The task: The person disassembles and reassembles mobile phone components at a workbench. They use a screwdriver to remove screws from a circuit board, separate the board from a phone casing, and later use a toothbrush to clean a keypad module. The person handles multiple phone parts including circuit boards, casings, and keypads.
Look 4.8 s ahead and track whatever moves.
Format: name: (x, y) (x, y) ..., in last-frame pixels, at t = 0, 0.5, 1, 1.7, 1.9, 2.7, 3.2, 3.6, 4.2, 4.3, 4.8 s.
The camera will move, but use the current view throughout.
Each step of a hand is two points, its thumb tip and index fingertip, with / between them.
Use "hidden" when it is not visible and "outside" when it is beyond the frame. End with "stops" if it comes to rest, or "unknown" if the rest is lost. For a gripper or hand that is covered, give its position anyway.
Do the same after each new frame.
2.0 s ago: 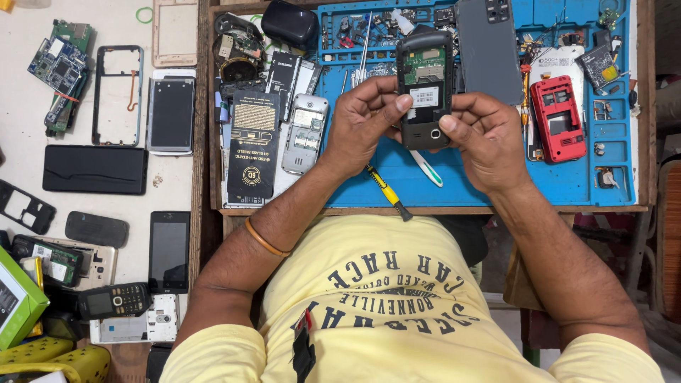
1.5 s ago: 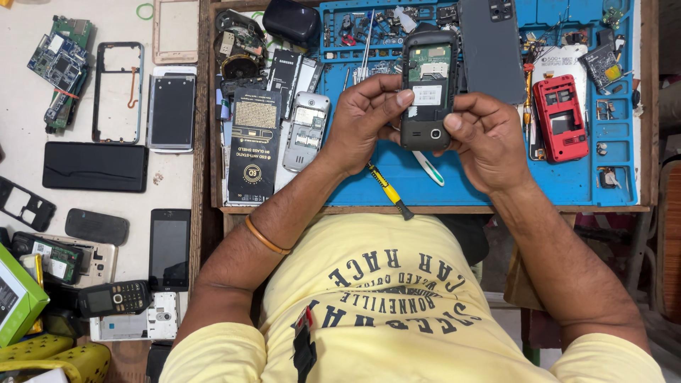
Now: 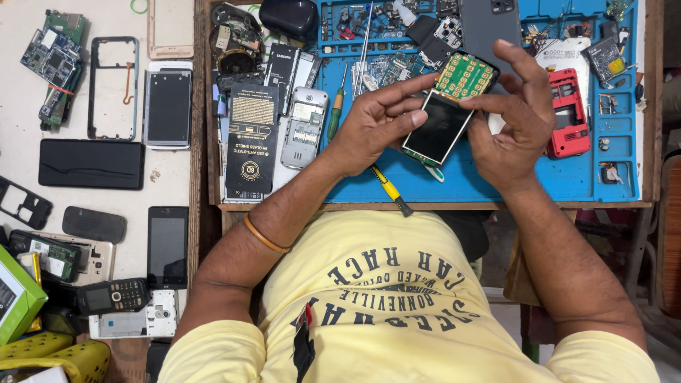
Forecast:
green phone circuit board with screen: (449, 109) (448, 93) (448, 97) (464, 124) (435, 116) (417, 91) (425, 86) (446, 74) (444, 82) (433, 88) (404, 99)
black phone back housing: (451, 111) (450, 95) (454, 94) (410, 89) (421, 104) (406, 79) (389, 73) (396, 82) (401, 92) (402, 91) (394, 99)
left hand: (422, 116)/(434, 73) (420, 117)/(426, 76) (424, 133)/(430, 111) (386, 78)/(403, 79) (406, 98)/(422, 98) (417, 104)/(398, 87) (390, 82)/(394, 75) (403, 98)/(391, 59) (424, 122)/(392, 36) (428, 125)/(393, 37) (414, 107)/(390, 37)
right hand: (472, 104)/(465, 102) (474, 100)/(498, 59) (440, 121)/(470, 53) (445, 127)/(466, 99) (417, 147)/(403, 147) (409, 150)/(425, 85) (438, 113)/(438, 83) (461, 98)/(467, 80) (455, 105)/(466, 88) (448, 111)/(459, 94) (394, 164)/(407, 119)

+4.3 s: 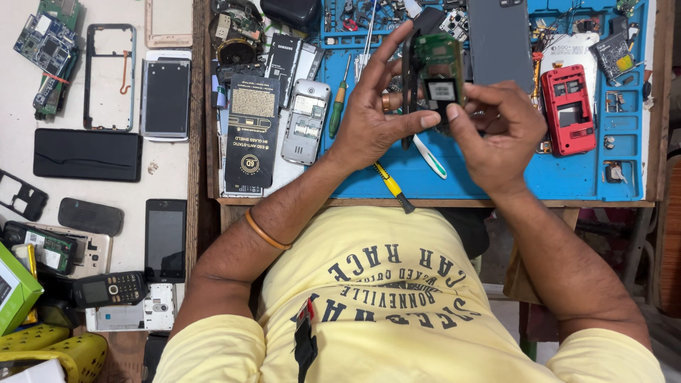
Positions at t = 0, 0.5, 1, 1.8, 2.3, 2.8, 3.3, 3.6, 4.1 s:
green phone circuit board with screen: (441, 83) (411, 93) (401, 86) (404, 87) (404, 81) (415, 87) (421, 86) (450, 113) (430, 136)
black phone back housing: (410, 85) (401, 93) (386, 84) (395, 94) (393, 87) (397, 85) (417, 91) (448, 106) (434, 134)
left hand: (435, 120)/(401, 29) (422, 101)/(398, 29) (390, 76)/(395, 31) (376, 61)/(403, 44) (374, 63)/(391, 30) (416, 103)/(429, 65) (415, 115)/(436, 84) (413, 124)/(446, 116) (403, 104)/(449, 136)
right hand: (455, 107)/(467, 89) (399, 160)/(414, 114) (406, 148)/(416, 125) (415, 129)/(415, 115) (407, 138)/(411, 118) (406, 156)/(438, 92) (426, 138)/(469, 75) (469, 119)/(472, 82) (458, 138)/(463, 109)

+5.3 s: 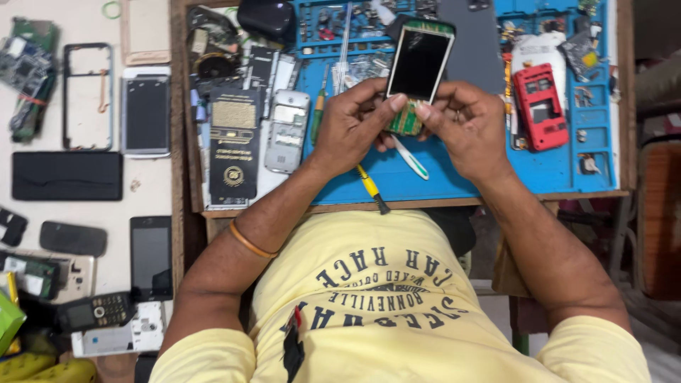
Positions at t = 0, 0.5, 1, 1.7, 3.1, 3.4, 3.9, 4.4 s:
green phone circuit board with screen: (415, 78) (417, 68) (380, 81) (339, 37) (381, 83) (372, 82) (372, 93) (385, 76)
black phone back housing: (415, 80) (417, 68) (380, 81) (340, 39) (383, 83) (372, 81) (373, 92) (385, 76)
black front screen bezel: (408, 96) (408, 96) (408, 96) (408, 96) (408, 120) (426, 115) (420, 110) (413, 112)
left hand: (396, 103)/(401, 91) (401, 108)/(399, 77) (379, 85)/(377, 58) (335, 58)/(340, 47) (372, 79)/(366, 32) (365, 75)/(363, 45) (369, 75)/(374, 68) (352, 67)/(359, 43)
right hand: (423, 112)/(423, 98) (422, 114)/(418, 91) (397, 141)/(399, 140) (435, 95)/(443, 80) (436, 112)/(450, 81) (459, 110)/(460, 89) (446, 108)/(448, 87) (423, 125)/(432, 67)

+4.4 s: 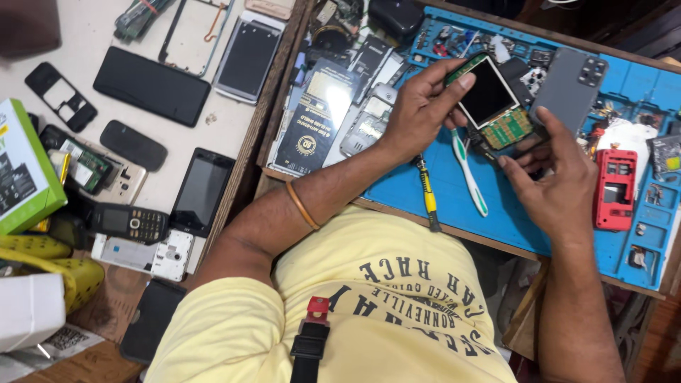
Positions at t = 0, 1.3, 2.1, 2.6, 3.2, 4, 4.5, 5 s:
green phone circuit board with screen: (492, 102) (534, 111) (516, 157) (514, 145) (530, 132) (528, 134) (510, 136) (516, 142)
black phone back housing: (492, 102) (534, 113) (514, 158) (514, 146) (530, 133) (528, 135) (510, 137) (516, 142)
black front screen bezel: (521, 144) (577, 125) (556, 147) (535, 127) (535, 124) (525, 121) (511, 122) (523, 132)
left hand: (467, 83)/(476, 63) (497, 118)/(511, 64) (509, 138)/(521, 116) (506, 131)/(520, 104) (497, 117)/(518, 100) (498, 117)/(519, 101) (494, 108)/(513, 100) (509, 138)/(521, 119)
right hand: (504, 160)/(539, 110) (578, 134)/(627, 110) (567, 141)/(605, 111) (522, 146)/(558, 123) (508, 153)/(553, 118) (506, 152)/(544, 119) (531, 149)/(519, 142) (542, 153)/(540, 136)

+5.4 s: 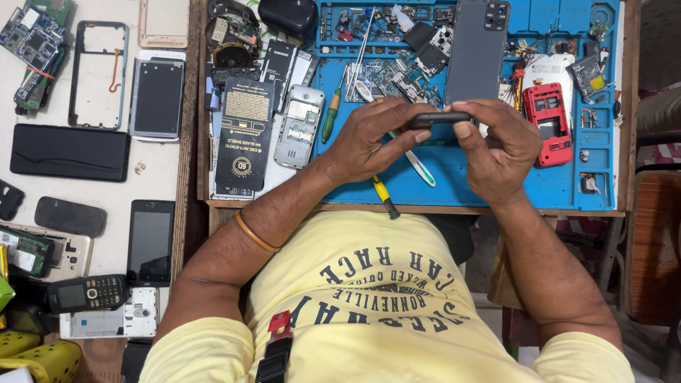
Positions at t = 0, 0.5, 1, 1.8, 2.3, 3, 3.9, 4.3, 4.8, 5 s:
green phone circuit board with screen: (438, 126) (445, 123) (447, 126) (429, 90) (430, 97) (428, 102) (441, 96) (437, 102) (442, 104) (435, 110)
black phone back housing: (439, 120) (449, 120) (450, 123) (429, 90) (430, 97) (428, 102) (441, 96) (437, 102) (442, 104) (437, 107)
black front screen bezel: (441, 124) (460, 113) (458, 123) hidden hidden hidden hidden hidden hidden (444, 96)
left hand: (428, 139)/(438, 109) (426, 129)/(435, 106) (425, 132)/(433, 116) (407, 94)/(411, 80) (411, 97)/(408, 109) (413, 101)/(407, 126) (418, 109)/(406, 133) (415, 109)/(412, 134) (422, 115)/(426, 93) (430, 135)/(432, 86)
right hand: (460, 123)/(460, 107) (487, 102)/(490, 84) (470, 115)/(471, 103) (439, 118)/(435, 101) (438, 119)/(438, 126) (440, 122)/(446, 138) (457, 113)/(456, 135) (452, 121)/(455, 144) (444, 124)/(457, 139) (424, 140)/(438, 141)

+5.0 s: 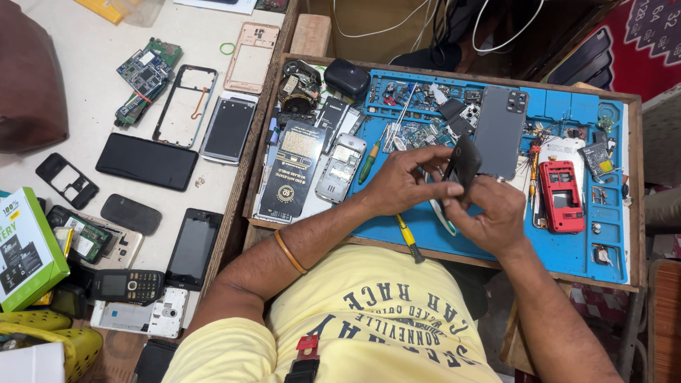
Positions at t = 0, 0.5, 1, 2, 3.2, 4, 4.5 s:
green phone circuit board with screen: (460, 173) (443, 155) (449, 182) (464, 168) (460, 157) (455, 162) (454, 159)
black phone back housing: (461, 171) (443, 155) (451, 180) (465, 168) (460, 157) (453, 162) (452, 159)
black front screen bezel: (467, 163) (450, 138) (466, 174) (473, 158) (467, 149) (458, 158) (457, 153)
left hand: (454, 193)/(458, 154) (442, 169)/(454, 139) (440, 168)/(457, 189) (447, 174)/(459, 172) (444, 165)/(449, 133) (453, 197)/(452, 135) (453, 191)/(451, 135)
right hand: (448, 197)/(460, 200) (448, 193)/(461, 192) (479, 177)/(481, 162) (471, 182)/(476, 171) (460, 184)/(471, 162) (453, 190)/(466, 171) (449, 193)/(462, 173)

